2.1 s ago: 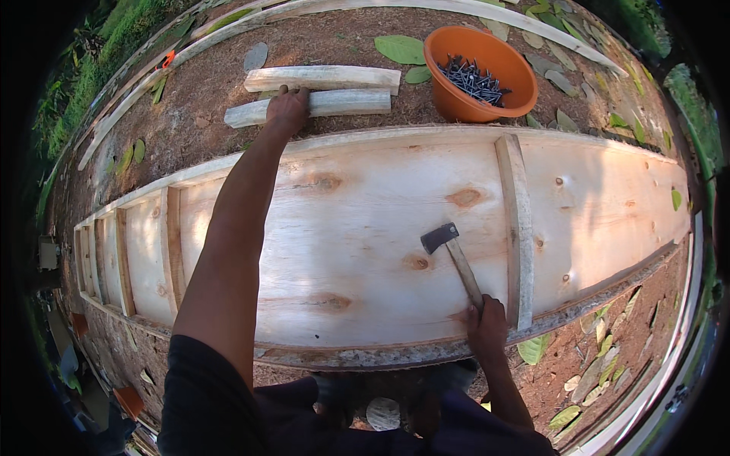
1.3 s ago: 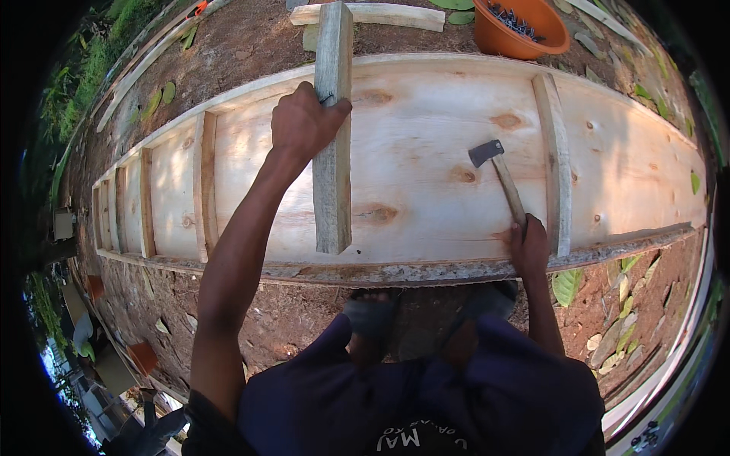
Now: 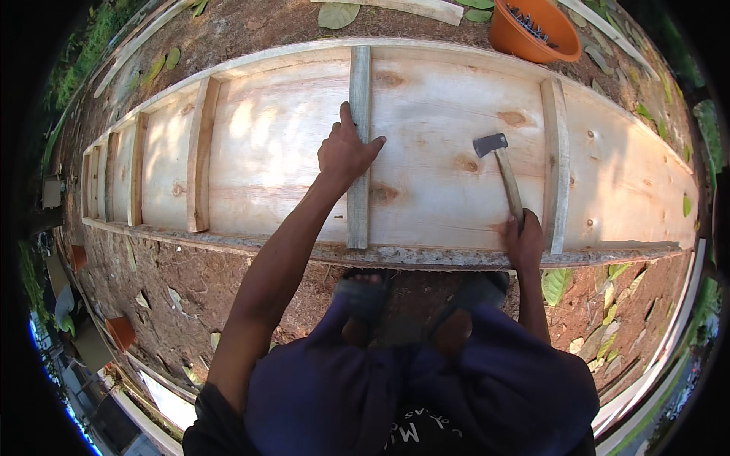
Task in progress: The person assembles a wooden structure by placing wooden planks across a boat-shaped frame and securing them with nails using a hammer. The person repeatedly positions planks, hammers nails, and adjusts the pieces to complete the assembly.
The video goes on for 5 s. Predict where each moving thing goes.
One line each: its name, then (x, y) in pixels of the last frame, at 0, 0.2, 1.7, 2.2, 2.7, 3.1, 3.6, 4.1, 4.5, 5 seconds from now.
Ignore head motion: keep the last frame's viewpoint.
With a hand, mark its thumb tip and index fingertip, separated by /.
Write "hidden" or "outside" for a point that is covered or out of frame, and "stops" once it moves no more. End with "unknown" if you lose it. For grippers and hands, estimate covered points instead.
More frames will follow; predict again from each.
small hatchet with wooden handle: (508, 177) (507, 175) (507, 176) (510, 175) (508, 172) (503, 185) (505, 188) (493, 186) (488, 179) (499, 313)
metal nail: hidden hidden hidden (345, 147) (327, 151) (341, 143) (339, 141) (343, 146) hidden hidden
left hand: (378, 140)/(346, 111) (378, 142)/(350, 102) (373, 164)/(347, 146) (356, 142)/(342, 141) (324, 140)/(326, 137) (339, 129)/(340, 133) (337, 127)/(338, 132) (343, 155)/(349, 149) (367, 297)/(360, 285) (459, 221)/(439, 218)
right hand: (514, 219)/(524, 209) (514, 218)/(523, 209) (513, 218)/(521, 210) (515, 217)/(525, 209) (516, 218)/(524, 208) (510, 227)/(518, 220) (511, 228)/(517, 222) (502, 230)/(509, 220) (497, 222)/(504, 220) (489, 340)/(489, 343)

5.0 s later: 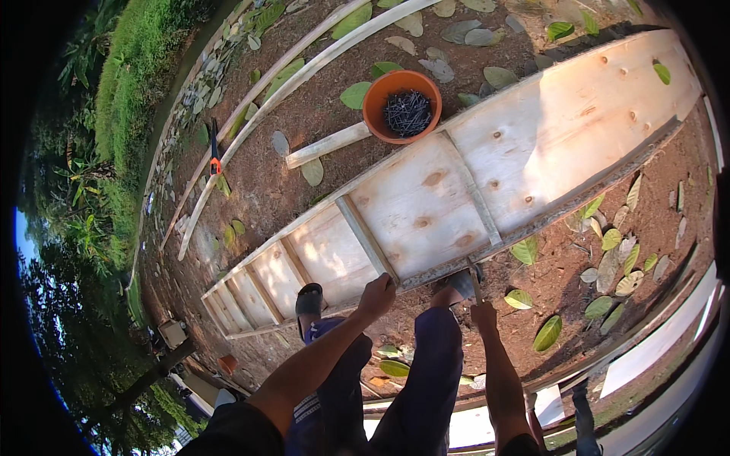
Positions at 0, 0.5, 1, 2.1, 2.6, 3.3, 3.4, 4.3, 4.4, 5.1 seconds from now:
small hatchet with wooden handle: (477, 290) (426, 303) (299, 290) (350, 262) (344, 183) (325, 167) (321, 158) (310, 138) (316, 151) (301, 134)
short pale wooden plank: (330, 144) (330, 144) (327, 153) (389, 109) stops
left hand: (393, 285)/(390, 284) (321, 183)/(317, 176) (313, 171)/(311, 152) (321, 183)/(322, 183) (342, 183)/(344, 187) (350, 186)/(350, 191) (348, 186)/(349, 190) (349, 187)/(350, 191) (348, 186)/(349, 190) (344, 188)/(344, 188)
right hand: (472, 307)/(480, 307) (409, 316)/(401, 320) (282, 307)/(280, 313) (334, 281)/(335, 287) (339, 202)/(345, 210) (326, 171)/(337, 172) (324, 162)/(332, 163) (313, 147)/(322, 150) (321, 163)/(328, 163) (303, 144)/(315, 144)

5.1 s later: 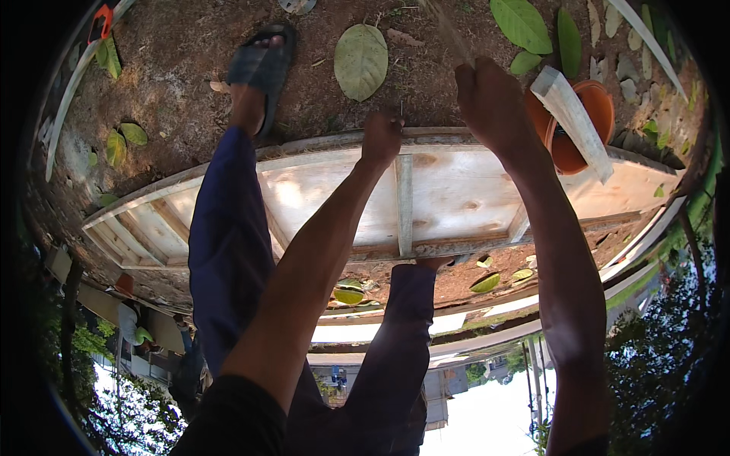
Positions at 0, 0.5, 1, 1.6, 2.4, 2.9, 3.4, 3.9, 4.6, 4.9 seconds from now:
small hatchet with wooden handle: (451, 32) (475, 17) outside (438, 106) outside (466, 146) (469, 55) (441, 93) (521, 12) (414, 115)
left hand: (404, 122)/(399, 120) (398, 183)/(392, 183) (397, 188)/(392, 193) (398, 190)/(391, 197) (399, 184)/(388, 191) stops
right hand: (456, 67)/(470, 79) (463, 34)/(472, 60) (504, 1)/(514, 20) (449, 145)/(462, 150) (491, 17)/(495, 47) (454, 165)/(443, 176) (463, 103)/(464, 116) (447, 136)/(459, 136) (504, 28)/(506, 64) (428, 141)/(445, 151)

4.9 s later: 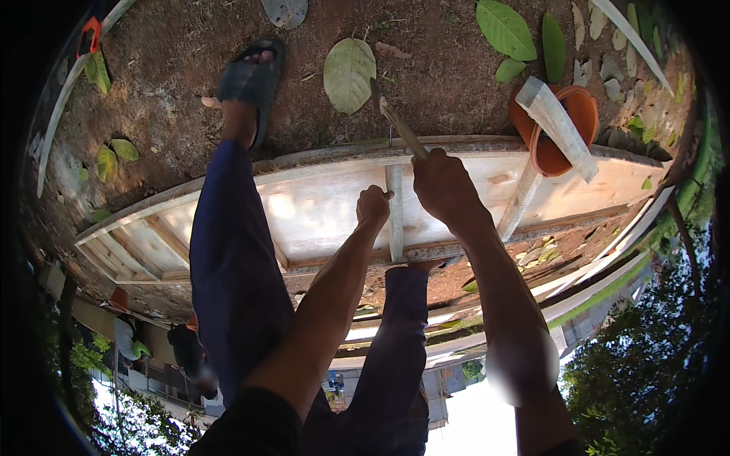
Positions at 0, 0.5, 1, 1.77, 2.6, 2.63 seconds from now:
small hatchet with wooden handle: (403, 129) (424, 133) (437, 142) hidden (421, 132) (423, 107)
right hand: (418, 153)/(434, 162) (430, 166)/(437, 172) (435, 165)/(449, 174) (520, 5)/(503, 38) (428, 160)/(442, 164) (437, 141)/(450, 141)

